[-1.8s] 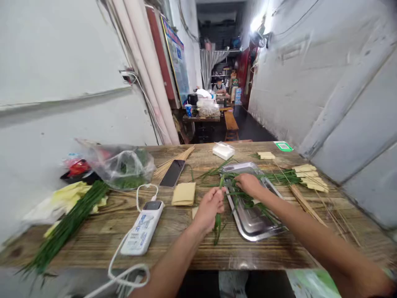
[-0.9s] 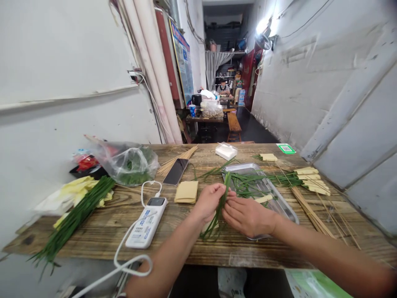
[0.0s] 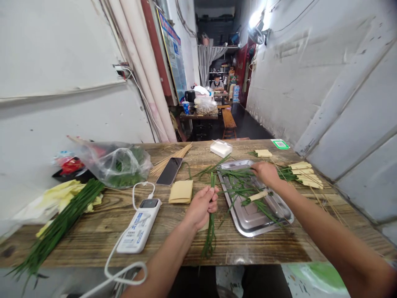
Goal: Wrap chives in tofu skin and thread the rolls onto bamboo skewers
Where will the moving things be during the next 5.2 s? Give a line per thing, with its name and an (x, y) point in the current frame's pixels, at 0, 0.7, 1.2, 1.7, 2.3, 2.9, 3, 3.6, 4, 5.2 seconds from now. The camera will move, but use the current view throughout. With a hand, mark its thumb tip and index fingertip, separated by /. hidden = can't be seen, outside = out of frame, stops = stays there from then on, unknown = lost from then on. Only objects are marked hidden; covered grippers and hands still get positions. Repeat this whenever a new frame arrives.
small bunch of green chives: (212, 219) (214, 220) (214, 217) (207, 216) (210, 283) outside outside outside outside outside
left hand: (219, 187)/(217, 191) (220, 187)/(221, 191) (216, 188)/(218, 189) (209, 183)/(209, 187) (228, 229)/(223, 234) (223, 250)/(225, 249) (223, 248)/(224, 249) (228, 250)/(229, 255) (234, 254)/(230, 256) (240, 265)/(227, 266)
right hand: (253, 170)/(253, 172) (225, 218)/(216, 212) (247, 170)/(246, 172) (258, 154)/(255, 153) (232, 241)/(219, 226) (228, 225)/(213, 208) (227, 226)/(213, 208) (241, 243)/(226, 213) (240, 242)/(233, 241) (237, 261)/(219, 245)

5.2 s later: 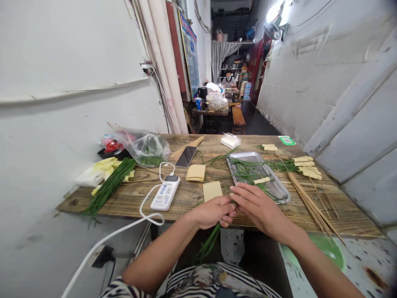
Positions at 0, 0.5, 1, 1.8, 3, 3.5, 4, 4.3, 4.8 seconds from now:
small bunch of green chives: (215, 232) (205, 230) (204, 227) (236, 189) (235, 188) (233, 202) (232, 193) (226, 192) (215, 183)
left hand: (243, 207)/(234, 211) (240, 209)/(230, 214) (237, 216)/(226, 220) (236, 192)/(232, 200) (237, 192)/(233, 199) (237, 205)/(227, 210) (225, 190)/(226, 200) (224, 191)/(226, 200) (213, 185)/(214, 191)
right hand: (241, 209)/(229, 197) (241, 208)/(236, 204) (238, 211)/(239, 219) (238, 194)/(245, 202) (239, 185)/(239, 187) (234, 203)/(237, 207) (234, 200)/(239, 209) (222, 196)/(224, 206) (212, 202)/(207, 197)

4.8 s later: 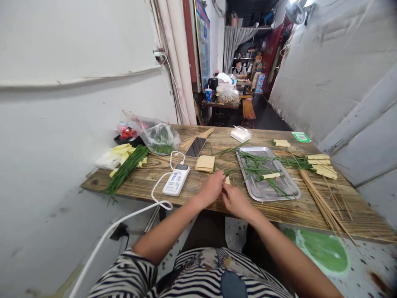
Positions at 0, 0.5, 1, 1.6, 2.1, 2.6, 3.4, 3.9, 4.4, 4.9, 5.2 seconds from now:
small bunch of green chives: (226, 175) (224, 180) (222, 184) (222, 187) (222, 188) (222, 187) (220, 194) (220, 194) hidden hidden hidden
square tofu skin sheet: (226, 180) (221, 176) (220, 177) (220, 179) (221, 179) (220, 180) (220, 186) stops
left hand: (223, 176)/(224, 182) (224, 183)/(224, 189) (219, 184)/(222, 184) (218, 188)/(221, 187) (220, 193)/(219, 188) (218, 189)/(220, 189) (214, 193)/(217, 195) (217, 194)/(218, 197) (217, 191)/(218, 194) stops
right hand: (222, 192)/(217, 187) (228, 187)/(221, 182) (227, 185)/(223, 185) (227, 191)/(226, 191) (226, 191)/(227, 193) (225, 188)/(228, 193) (223, 195)/(226, 202) (224, 194)/(224, 200) (224, 192)/(226, 199) (224, 191)/(224, 194) (224, 191)/(223, 196)

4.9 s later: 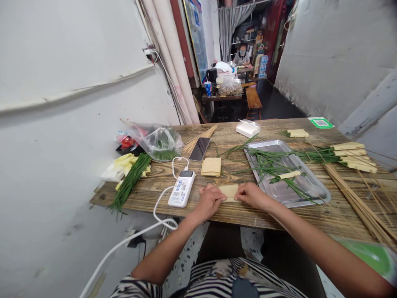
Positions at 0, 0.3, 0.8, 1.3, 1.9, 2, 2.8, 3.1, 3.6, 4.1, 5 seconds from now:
left hand: (225, 197)/(228, 202) (225, 197)/(228, 201) (231, 206)/(232, 204) (230, 205)/(230, 208) (231, 205)/(231, 211) (230, 205)/(231, 210) (229, 201)/(230, 205) (226, 201)/(228, 203) (226, 208)/(230, 205) (227, 201)/(229, 202) (226, 202)/(228, 199)
right hand: (235, 198)/(236, 201) (235, 198)/(235, 204) (233, 206)/(234, 209) (232, 201)/(237, 210) (231, 204)/(234, 209) (232, 204)/(234, 208) (230, 205)/(232, 208) (231, 202)/(233, 209) (231, 202)/(232, 207) (231, 204)/(232, 205) (236, 212)/(228, 202)

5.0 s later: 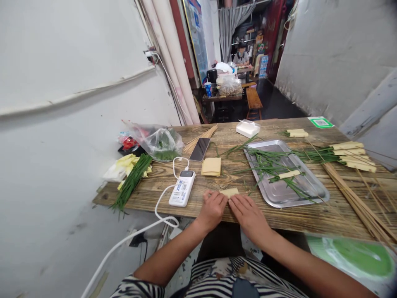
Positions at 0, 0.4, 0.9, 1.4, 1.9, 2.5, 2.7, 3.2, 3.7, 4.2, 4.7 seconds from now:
bamboo skewer with a tofu-chive roll: (288, 174) (288, 174) (288, 174) (288, 174) (288, 174) (288, 174) (288, 174) (298, 181) (293, 188) (240, 201) (236, 204)
left hand: (225, 202)/(228, 199) (224, 203)/(227, 198) (228, 207)/(226, 191) (228, 203)/(226, 187) (229, 202)/(226, 186) (232, 203)/(227, 186) stops
right hand: (235, 211)/(228, 202) (234, 213)/(227, 200) (232, 207)/(226, 195) (230, 201)/(225, 189) (230, 196)/(225, 185) (278, 183)/(273, 172) (309, 191)/(309, 187) (318, 189)/(314, 193) (322, 213)/(310, 203) (256, 221)/(246, 212) (252, 224)/(243, 213)

